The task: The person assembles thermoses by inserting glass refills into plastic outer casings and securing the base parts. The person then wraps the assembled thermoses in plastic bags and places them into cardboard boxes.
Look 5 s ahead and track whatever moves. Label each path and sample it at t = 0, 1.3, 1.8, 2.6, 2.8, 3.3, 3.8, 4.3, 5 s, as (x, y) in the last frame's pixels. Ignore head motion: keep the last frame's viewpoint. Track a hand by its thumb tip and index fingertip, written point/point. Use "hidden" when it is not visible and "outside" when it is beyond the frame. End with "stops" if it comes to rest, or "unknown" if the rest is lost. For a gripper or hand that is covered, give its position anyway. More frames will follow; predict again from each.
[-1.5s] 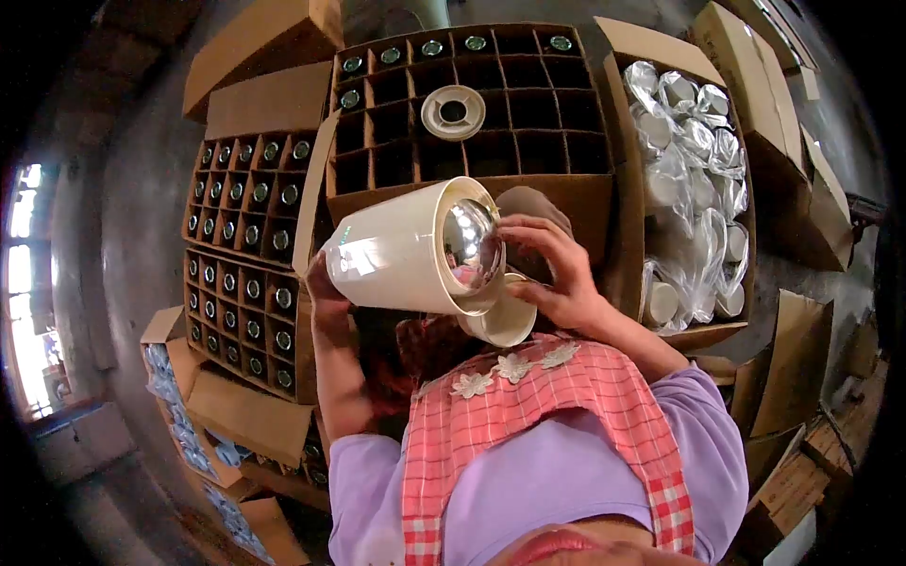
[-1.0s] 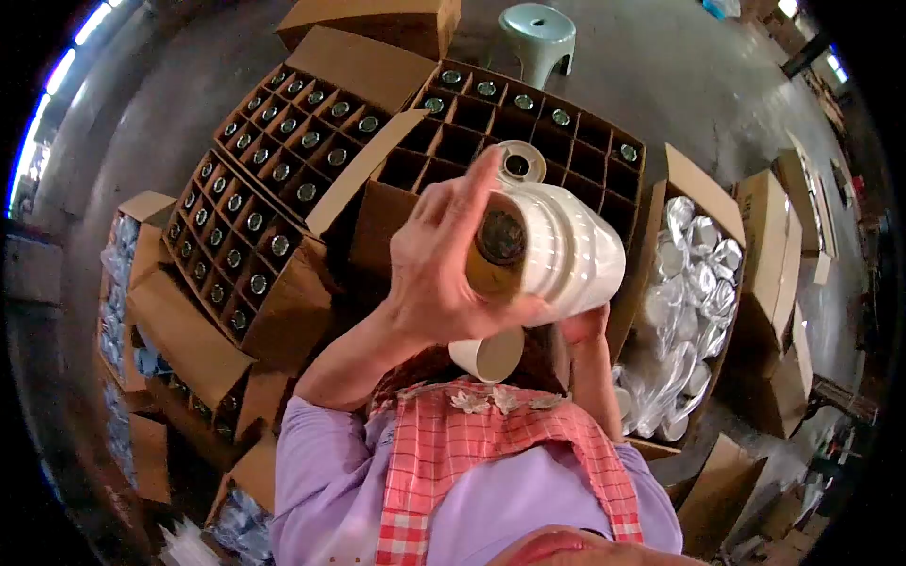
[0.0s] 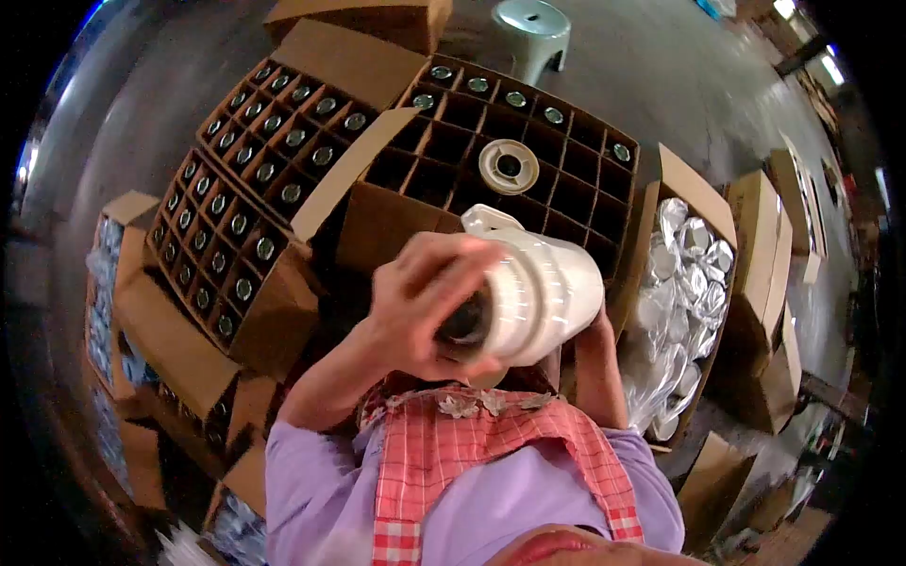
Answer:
cream plastic thermos casing: (538, 293) (404, 230) (438, 240) (522, 233) (496, 215) (511, 247) (507, 227) (504, 283) (548, 251)
silvered glass refill: (462, 317) (442, 215) hidden hidden hidden hidden hidden hidden hidden
round cream thermos base: (508, 166) (541, 149) (569, 199) (601, 196) (590, 194) (592, 220) (601, 208) (616, 306) (648, 263)
left hand: (497, 351)/(500, 244) (369, 234)/(373, 218) (378, 236)/(400, 224) (442, 247)/(425, 207) (368, 217)/(387, 207) (417, 237)/(418, 218) (387, 232)/(395, 215) (439, 265)/(457, 256) (410, 231)/(429, 203)
right hand: (579, 264)/(549, 252) (573, 164)/(560, 156) (577, 260)/(591, 225) (636, 184)/(591, 183) (608, 247)/(594, 225) (610, 235)/(601, 226) (626, 245)/(610, 234) (631, 327)/(630, 323) (660, 275)/(664, 263)

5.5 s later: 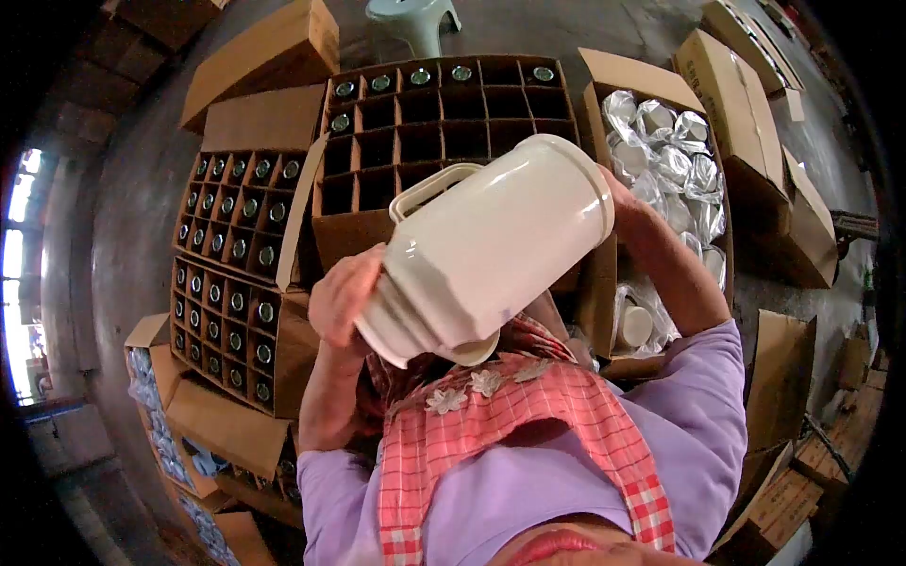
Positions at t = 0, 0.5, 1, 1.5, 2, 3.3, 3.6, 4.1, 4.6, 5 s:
cream plastic thermos casing: (488, 248) (567, 272) (508, 274) (395, 259) (400, 232) (426, 195) (445, 230) (455, 262) stops
round cream thermos base: (578, 180) (631, 228) (539, 215) (329, 206) (311, 199) (323, 102) (375, 142) (418, 203) (441, 209) (441, 209)
cream thermos cup lid: (473, 351) (473, 351) (462, 353) (485, 319) (518, 272) (514, 286) (493, 329) (488, 356) (473, 349) (473, 349)
clear plastic bag: hidden hidden hidden hidden hidden (640, 334) (640, 334) (599, 251) (471, 141) (456, 212)
left hand: (389, 275)/(381, 250) (448, 321)/(487, 294) (440, 239)/(450, 221) (371, 283)/(358, 262) (384, 276)/(391, 265) (391, 220)/(391, 206) (383, 233)/(386, 224) (381, 250)/(390, 232) (405, 167)/(405, 162) (379, 287)/(379, 278)
right hand: (561, 178)/(546, 170) (626, 219)/(620, 217) (555, 190)/(560, 187) (492, 357)/(509, 290) (511, 317)/(554, 258) (569, 287)/(533, 304) (596, 349)/(593, 324) (597, 208)/(582, 207) (510, 128)/(500, 136) (532, 284)/(525, 275)

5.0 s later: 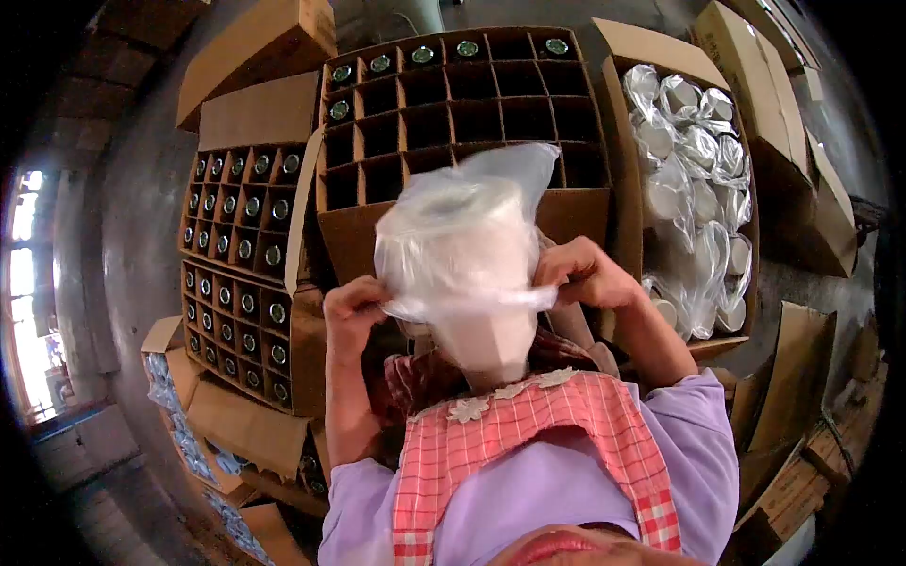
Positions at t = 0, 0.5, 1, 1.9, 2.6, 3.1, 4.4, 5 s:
cream plastic thermos casing: (467, 269) (512, 270) (583, 290) (675, 274) (682, 265) stops
round cream thermos base: (453, 207) (453, 184) hidden hidden hidden hidden hidden hidden
cream thermos cup lid: (495, 371) hidden hidden (643, 241) (653, 246) (663, 251) stops
clear plastic bag: (467, 241) (563, 286) (642, 298) (676, 273) (690, 264) stops
cream plastic thermos casing: hidden hidden (651, 202) (651, 202) (650, 191) (584, 257) (488, 283) (510, 269)
clear plastic bag: hidden hidden (667, 197) (667, 197) (664, 182) (586, 272) (620, 172) hidden
cream thermos cup lid: hidden hidden (652, 195) (652, 195) (648, 186) hidden (502, 354) (504, 360)
left hand: (387, 304)/(386, 295) (455, 472)/(445, 463) (585, 493)/(565, 438) (493, 288)/(490, 255) (465, 258)/(468, 237) (521, 221)/(538, 213) (407, 248)/(385, 193) (508, 310)/(443, 216)
right hand: (556, 301)/(548, 291) (500, 392)/(472, 383) (625, 282)/(624, 271) (669, 287)/(674, 285) (671, 192)/(675, 195) (512, 409)/(490, 387) (724, 177)/(719, 160) (546, 223)/(546, 187)

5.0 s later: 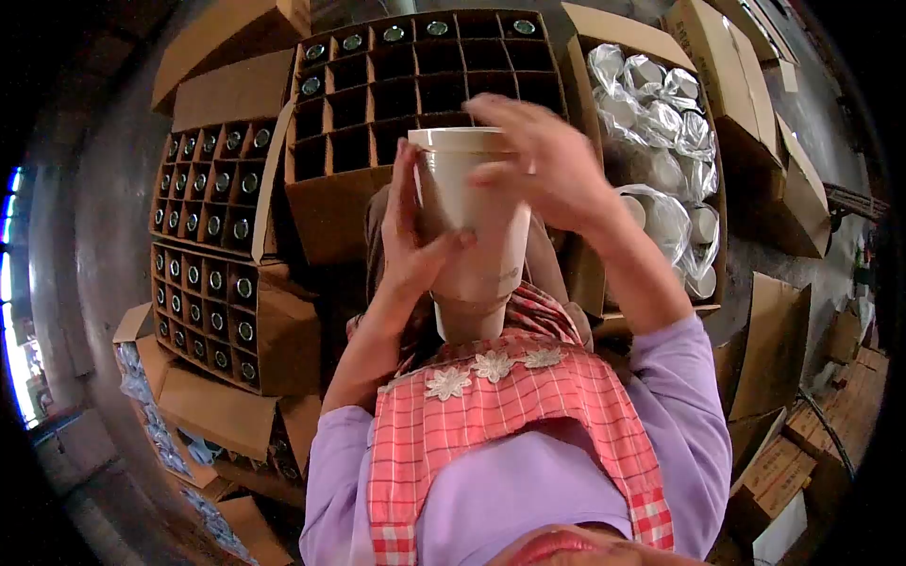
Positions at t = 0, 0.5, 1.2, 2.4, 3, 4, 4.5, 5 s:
cream plastic thermos casing: (471, 215) (483, 167) (406, 133) (365, 155) (320, 167) (315, 159) (339, 190) (356, 275)
cream thermos cup lid: (470, 320) (441, 303) stops
round cream thermos base: (460, 139) (526, 63) (483, 83) (408, 62) (444, 101) stops
silvered glass refill: (524, 27) (524, 27) (524, 27) (524, 27) (524, 27) outside (477, 220) (465, 283)
left hand: (469, 239)/(405, 154) (453, 285)/(360, 203) (311, 163)/(308, 141) (313, 156)/(330, 150) (277, 173)/(286, 162) (262, 177)/(272, 163) (246, 196)/(266, 172) (265, 260)/(292, 231)
right hand: (501, 149)/(501, 117) (563, 63)/(551, 70) (490, 48)/(475, 47) (433, 75)/(427, 58) (520, 30)/(524, 14) outside (436, 118)/(427, 118) (396, 159)/(398, 148)

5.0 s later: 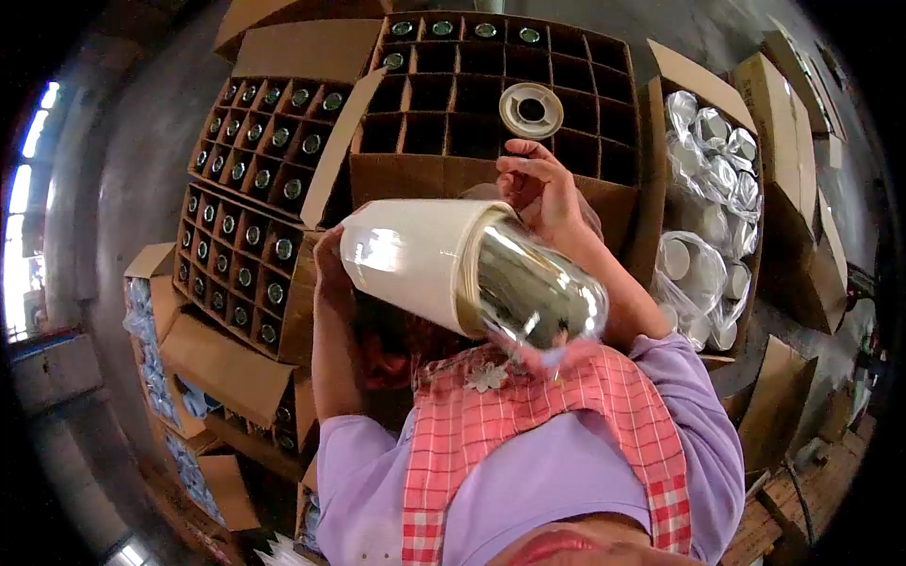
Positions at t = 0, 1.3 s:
cream plastic thermos casing: (418, 262) (573, 214)
silvered glass refill: (535, 294) (519, 205)
left hand: (339, 228)/(368, 204) (538, 260)/(419, 134)
right hand: (513, 162)/(516, 152) (623, 210)/(597, 196)

